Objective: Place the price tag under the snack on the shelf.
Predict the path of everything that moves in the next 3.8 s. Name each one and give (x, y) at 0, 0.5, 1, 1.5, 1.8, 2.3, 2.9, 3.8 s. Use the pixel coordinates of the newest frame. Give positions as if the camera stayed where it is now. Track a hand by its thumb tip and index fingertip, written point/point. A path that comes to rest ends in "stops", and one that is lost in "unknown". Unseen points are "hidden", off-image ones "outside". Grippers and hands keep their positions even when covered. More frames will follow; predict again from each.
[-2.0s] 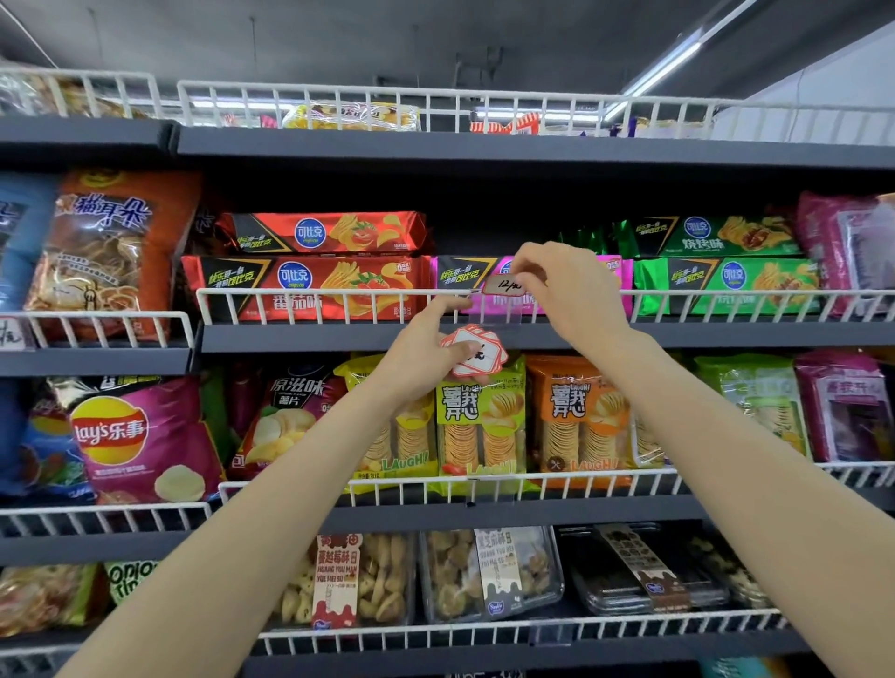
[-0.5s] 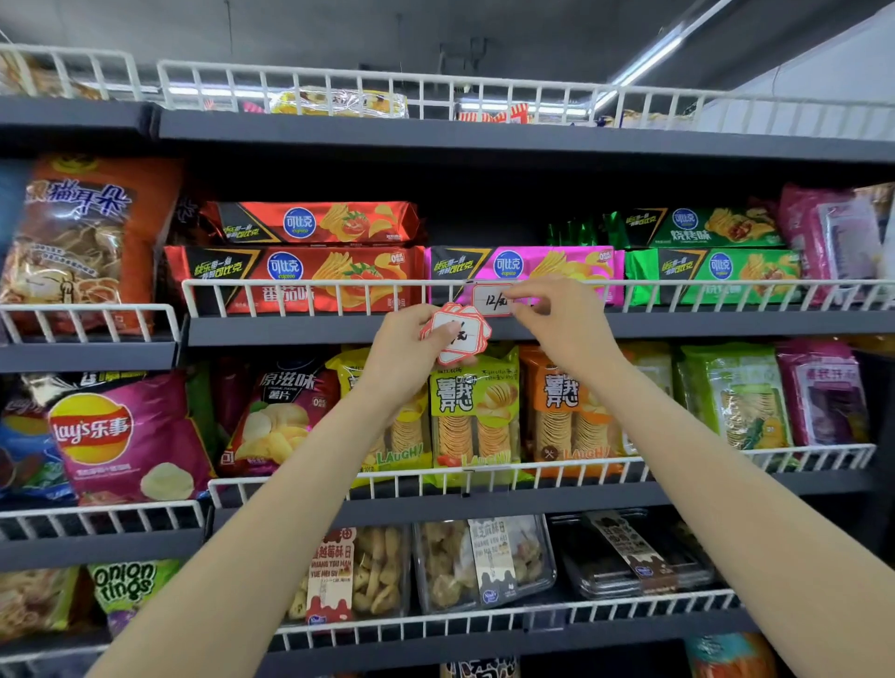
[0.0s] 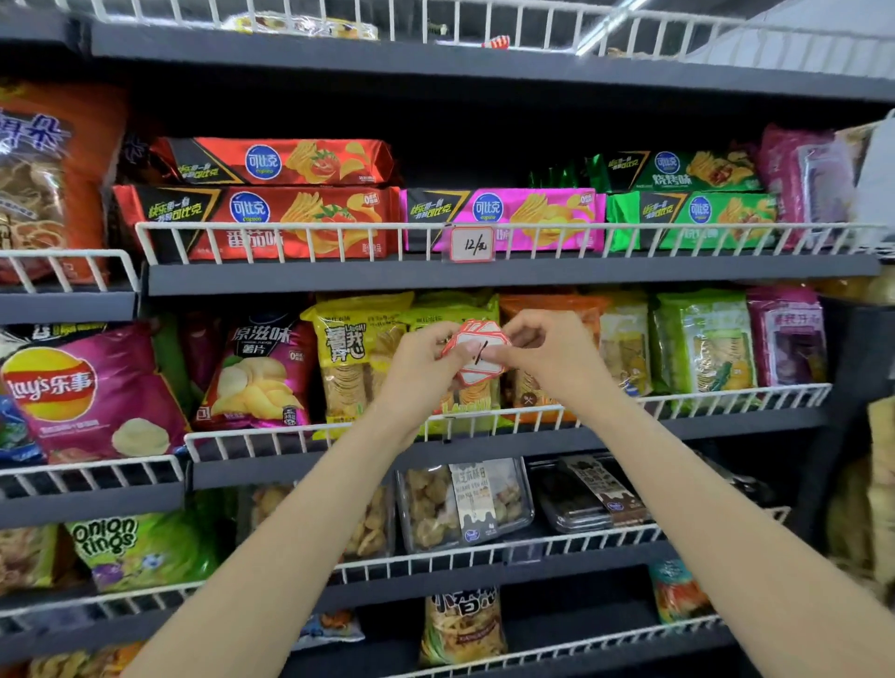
stack of red-bordered price tags: (477, 352) (501, 414) (470, 457) (456, 472) (454, 475) (453, 478) (448, 465) (269, 468)
price tag marked 9: (482, 351) (535, 400) (507, 408) (483, 407) (474, 411) (470, 430) (466, 430) (460, 441)
left hand: (475, 342)/(490, 337) (501, 401)/(503, 398) (468, 448)/(442, 417) (454, 463)/(444, 424) (451, 467)/(446, 423) (449, 470)/(446, 426) (445, 455)/(443, 419) (258, 455)/(264, 443)
right hand: (477, 349)/(490, 350) (540, 395)/(530, 389) (514, 404)/(502, 399) (488, 397)/(476, 392) (478, 404)/(471, 394) (487, 441)/(480, 431) (501, 453)/(486, 434) (288, 463)/(291, 442)

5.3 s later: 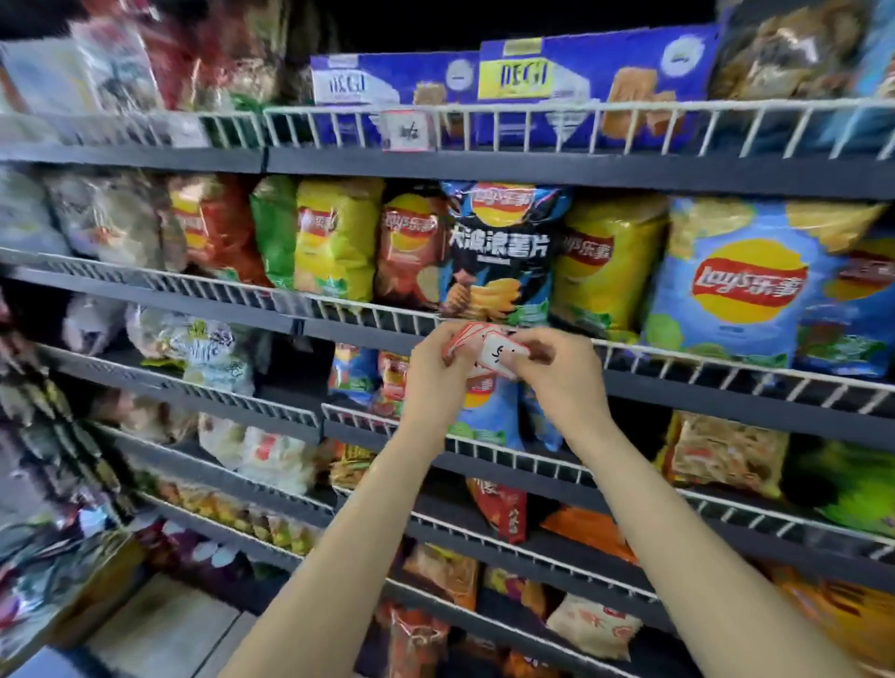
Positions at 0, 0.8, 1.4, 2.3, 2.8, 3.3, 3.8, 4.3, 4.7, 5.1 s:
stack of red-bordered price tags: (478, 348) (282, 316) (271, 312) (261, 329) (258, 324) (256, 320) (230, 306) (121, 282) (94, 282) (110, 288)
price tag marked 5: (501, 354) (347, 308) (322, 292) (303, 289) (309, 311) (310, 311) (290, 307) stops
price tag marked 4: hidden hidden hidden hidden hidden hidden hidden (123, 286) (108, 272) (112, 269)
left hand: (476, 336)/(491, 333) (266, 306)/(279, 301) (258, 303)/(273, 299) (251, 315)/(267, 308) (249, 310)/(266, 305) (249, 305)/(265, 305) (223, 293)/(235, 297) (115, 272)/(121, 272) (78, 270)/(99, 266) (96, 275)/(118, 267)
right hand: (502, 357)/(498, 346) (333, 301)/(323, 301) (302, 278)/(304, 277) (276, 274)/(280, 272) (294, 297)/(293, 295) (316, 336)/(303, 317) (259, 303)/(270, 297) (130, 284)/(131, 278) (109, 267)/(117, 266) (120, 269)/(118, 266)

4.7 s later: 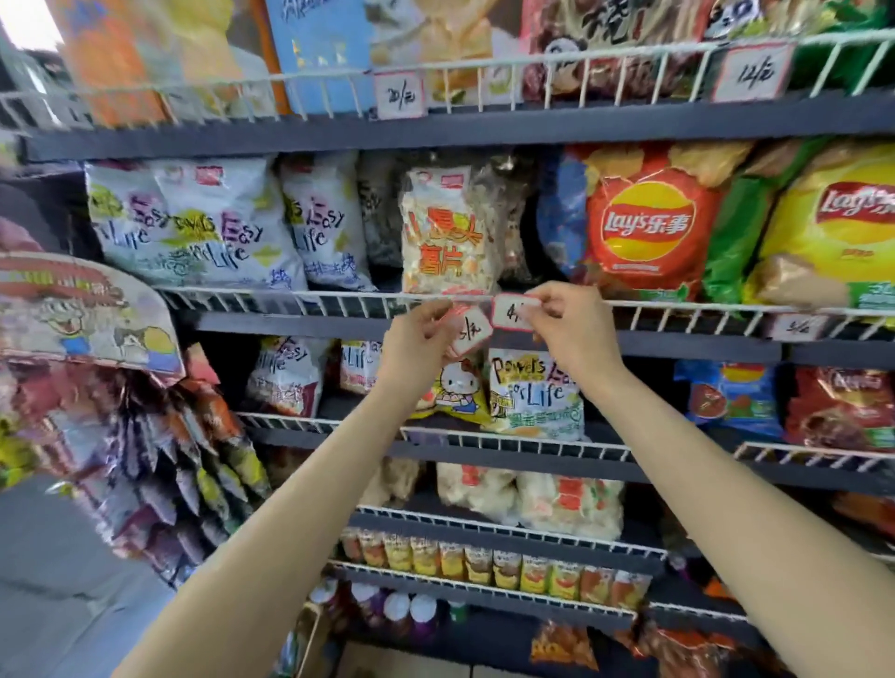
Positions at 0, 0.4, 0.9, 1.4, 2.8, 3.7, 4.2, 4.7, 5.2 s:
stack of red-bordered price tags: (468, 327) (475, 332) (481, 341) (457, 361) (421, 333) (267, 344) (265, 351) (254, 356) (243, 357)
price tag marked 4: (515, 312) (508, 306) (518, 300) (481, 286) hidden (476, 312) stops
price tag marked 5: hidden hidden hidden hidden (430, 339) (292, 297) (290, 300) (278, 284) (274, 301)
left hand: (460, 314)/(453, 302) (470, 317)/(461, 299) (473, 327)/(454, 302) (449, 347)/(453, 314) (419, 322)/(420, 320) (261, 327)/(255, 291) (259, 335)/(251, 291) (251, 342)/(251, 301) (243, 342)/(248, 306)
right hand: (522, 304)/(518, 300) (524, 304)/(513, 300) (536, 297)/(522, 298) (491, 277)/(487, 275) (427, 327)/(433, 314) (289, 300)/(275, 286) (286, 293)/(280, 287) (271, 276)/(272, 274) (267, 292)/(268, 282)

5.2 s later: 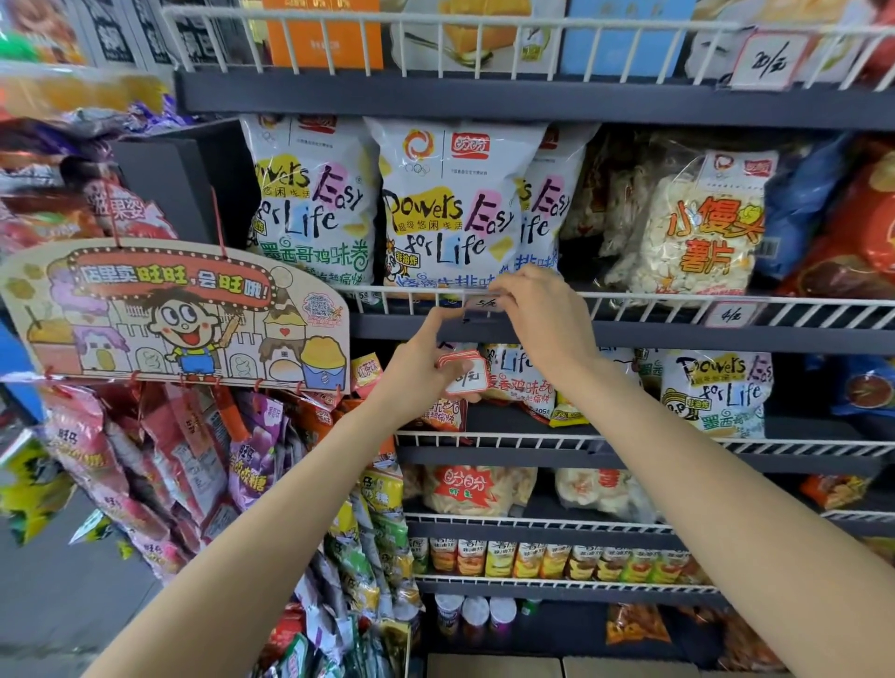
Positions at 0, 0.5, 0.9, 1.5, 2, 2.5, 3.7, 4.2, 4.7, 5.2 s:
stack of red-bordered price tags: (466, 372) (465, 370) (466, 362) (553, 423) (624, 455) (611, 467) (600, 485) (602, 484) (603, 478) (691, 455)
price tag marked 5: hidden hidden hidden (554, 427) (616, 457) (634, 427) (596, 444) stops
left hand: (468, 354)/(463, 309) (467, 352)/(463, 304) (470, 346)/(465, 310) (554, 408)/(567, 413) (620, 449)/(633, 440) (611, 457)/(596, 446) (600, 473)/(592, 442) (602, 471)/(589, 441) (602, 467)/(590, 440) (684, 446)/(679, 446)
right hand: (502, 292)/(491, 280) (521, 336)/(503, 312) (507, 334)/(490, 295) (559, 422)/(563, 416) (633, 453)/(635, 444) (661, 433)/(658, 421) (647, 466)/(629, 442) (656, 475)/(635, 449) (667, 486)/(644, 450) (706, 442)/(688, 433)

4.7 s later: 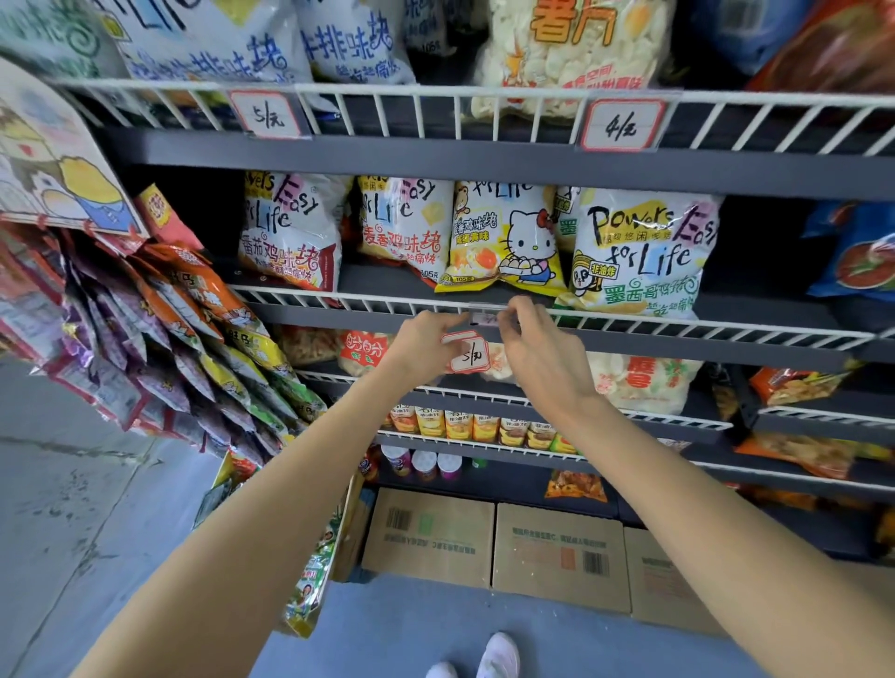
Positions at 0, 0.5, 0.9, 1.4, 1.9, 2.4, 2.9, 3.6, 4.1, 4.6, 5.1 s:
stack of red-bordered price tags: (468, 352) (542, 331) (833, 357) outside outside outside outside outside outside outside hidden
red-bordered price tag: hidden hidden (809, 352) outside outside outside outside outside outside outside outside
left hand: (464, 340)/(467, 310) (537, 321)/(538, 320) (829, 342)/(829, 342) outside outside outside outside outside outside outside outside
right hand: (542, 366)/(524, 325) (552, 315)/(547, 305) (850, 360)/(866, 376) outside outside outside outside outside outside outside outside

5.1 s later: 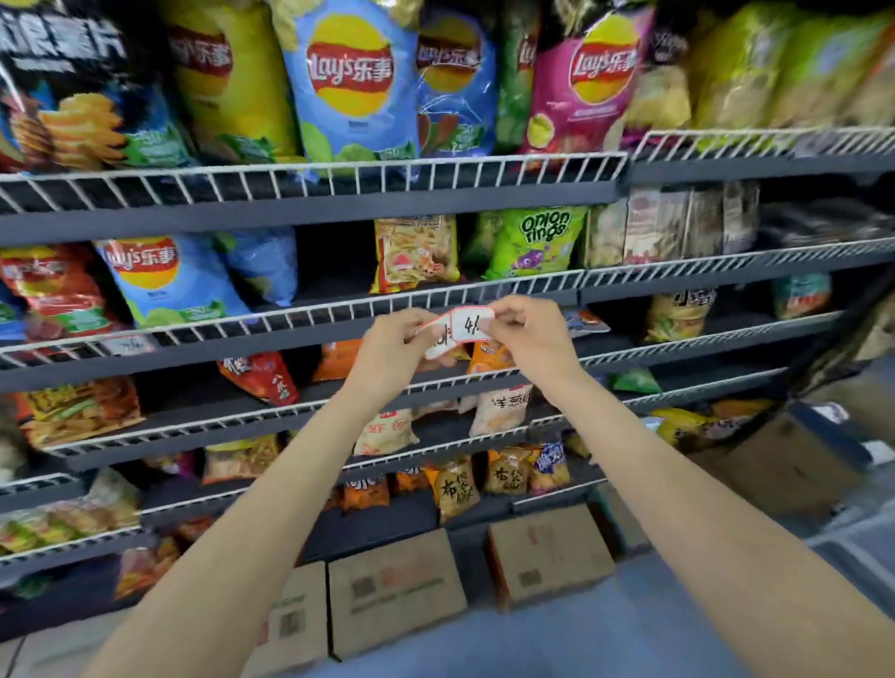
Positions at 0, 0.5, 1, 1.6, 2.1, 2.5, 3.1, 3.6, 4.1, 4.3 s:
price tag marked 4: (473, 324) (523, 282) (504, 278) (484, 283) (487, 296) (485, 294) (506, 288) (493, 291) (493, 291) hidden
price tag marked 10: (439, 337) (490, 311) (488, 315) (476, 321) (476, 321) (475, 322) (498, 291) (643, 272) (816, 249) (819, 243)
left hand: (440, 323)/(451, 327) (489, 305)/(478, 293) (486, 309)/(472, 292) (474, 310)/(478, 297) (475, 311)/(479, 295) (474, 312)/(475, 294) (496, 284)/(494, 286) (637, 261)/(636, 264) (787, 258)/(780, 250) (781, 270)/(760, 255)
right hand: (481, 321)/(482, 319) (535, 281)/(530, 276) (522, 271)/(519, 275) (519, 291)/(503, 279) (523, 302)/(511, 291) (526, 298)/(510, 288) (513, 277)/(502, 280) (652, 270)/(643, 258) (828, 245)/(828, 247) (834, 238)/(822, 237)

